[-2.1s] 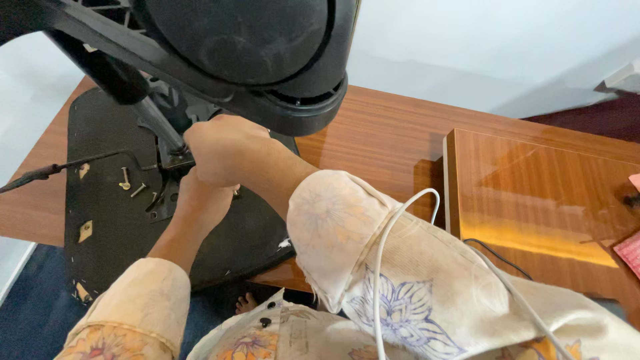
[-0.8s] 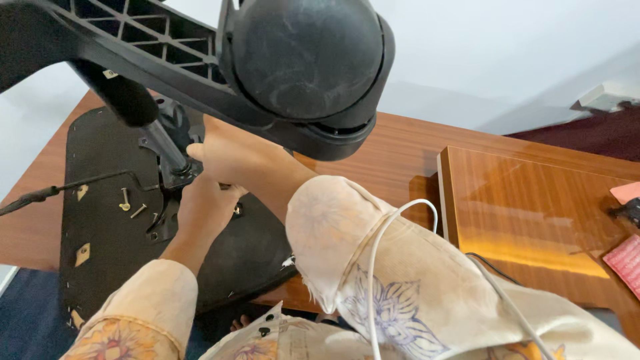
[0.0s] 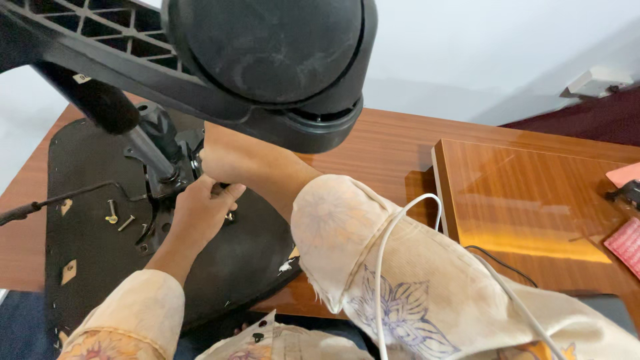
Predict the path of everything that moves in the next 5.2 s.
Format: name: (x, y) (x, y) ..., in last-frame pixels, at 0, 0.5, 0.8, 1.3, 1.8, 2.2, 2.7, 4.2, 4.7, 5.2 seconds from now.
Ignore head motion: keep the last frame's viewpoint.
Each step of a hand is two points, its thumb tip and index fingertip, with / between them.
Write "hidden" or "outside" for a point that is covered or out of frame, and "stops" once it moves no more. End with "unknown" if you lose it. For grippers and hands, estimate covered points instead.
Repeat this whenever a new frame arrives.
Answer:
left hand: (242, 186)/(231, 188) (213, 195)/(216, 184) (221, 214)/(215, 203) (200, 199)/(219, 191) (224, 208)/(229, 195) (225, 209)/(236, 200) (229, 209)/(235, 200) stops
right hand: (208, 175)/(208, 160) (176, 219)/(165, 184) (175, 192)/(183, 168) (152, 196)/(144, 165) (173, 202)/(138, 176) (160, 196)/(154, 181) (185, 215)/(150, 175) (188, 230)/(165, 192) (185, 222)/(168, 186) (195, 219)/(180, 180)

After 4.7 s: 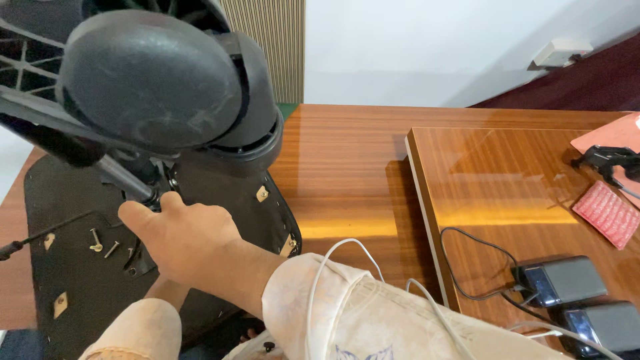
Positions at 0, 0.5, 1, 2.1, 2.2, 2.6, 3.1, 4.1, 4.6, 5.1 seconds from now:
right hand: (158, 252)/(135, 218) (169, 248)/(147, 211) (177, 249)/(157, 217) (169, 230)/(158, 195) (148, 219)/(148, 196) (148, 211)/(145, 191) (163, 256)/(135, 227) (167, 246)/(129, 208) (140, 230)/(119, 208) (169, 249)/(152, 211)

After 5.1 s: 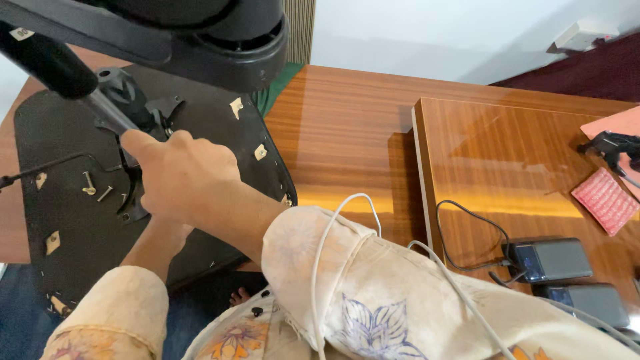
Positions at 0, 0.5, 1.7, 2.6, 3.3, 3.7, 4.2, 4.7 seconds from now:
left hand: (192, 173)/(195, 166) (204, 173)/(192, 173) (199, 163)/(189, 149) (190, 176)/(189, 171) (187, 176)/(177, 172) (185, 178)/(177, 177) (186, 176)/(180, 176) (192, 168)/(176, 160)
right hand: (155, 193)/(139, 153) (157, 169)/(167, 148) (182, 153)/(179, 125) (137, 180)/(120, 156) (137, 180)/(138, 160) (127, 167)/(149, 147) (130, 169)/(160, 152) (155, 158)/(165, 130)

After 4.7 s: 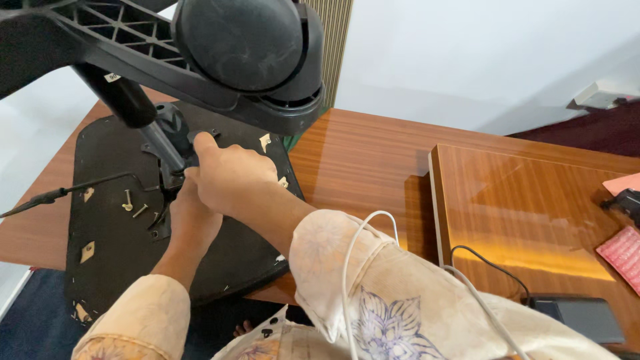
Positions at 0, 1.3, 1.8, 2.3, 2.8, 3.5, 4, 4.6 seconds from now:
left hand: (221, 186)/(208, 177) (225, 184)/(207, 173) (225, 191)/(210, 180) (226, 185)/(232, 181) (236, 190)/(240, 179) (228, 188)/(233, 179) (231, 191)/(233, 178) (235, 197)/(238, 181)
right hand: (194, 174)/(204, 150) (184, 175)/(188, 155) (179, 179)/(179, 151) (184, 188)/(188, 163) (184, 175)/(197, 158) (193, 207)/(180, 178) (185, 184)/(195, 169) (172, 188)/(161, 161)

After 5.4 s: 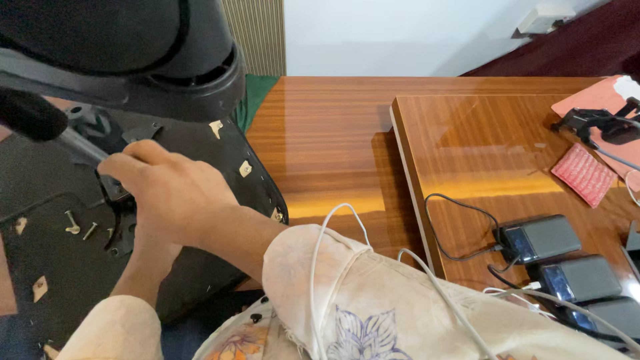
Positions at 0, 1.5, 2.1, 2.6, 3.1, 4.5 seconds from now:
left hand: (185, 201)/(185, 194) (169, 184)/(160, 183) (176, 205)/(163, 203) (179, 207)/(163, 199) (182, 204)/(166, 196) (194, 195)/(183, 187)
right hand: (140, 202)/(106, 172) (131, 184)/(133, 162) (129, 202)/(143, 186) (129, 202)/(136, 187) (121, 198)/(132, 181) (156, 192)/(153, 174)

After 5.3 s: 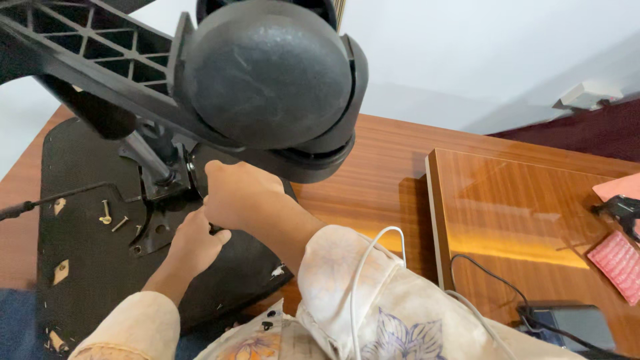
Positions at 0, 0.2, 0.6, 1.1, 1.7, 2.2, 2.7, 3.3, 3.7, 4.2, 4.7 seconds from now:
black-handled screwdriver: (214, 228) (221, 204) (240, 196) (248, 205) (255, 199) (265, 207) (260, 211) (254, 212) (303, 178) (298, 194) (318, 209)
silver screw: hidden (220, 212) (220, 212) (217, 206) hidden hidden hidden hidden hidden (169, 212) (162, 216)
left hand: (226, 234)/(220, 211) (234, 243)/(209, 202) (238, 251)/(218, 211) (239, 240)/(224, 203) (226, 231)/(221, 210) (207, 224)/(212, 213) (217, 247)/(221, 220) (210, 247)/(212, 236) (201, 242)/(193, 239) (157, 216)/(153, 211) (187, 231)/(182, 219)
right hand: (210, 207)/(222, 190) (229, 193)/(236, 182) (247, 197)/(253, 185) (253, 207)/(260, 194) (260, 201)/(266, 191) (268, 210)/(275, 199) (263, 216)/(270, 203) (263, 228)/(271, 214) (320, 191)/(322, 184) (311, 202)/(314, 197) (327, 221)/(338, 211)

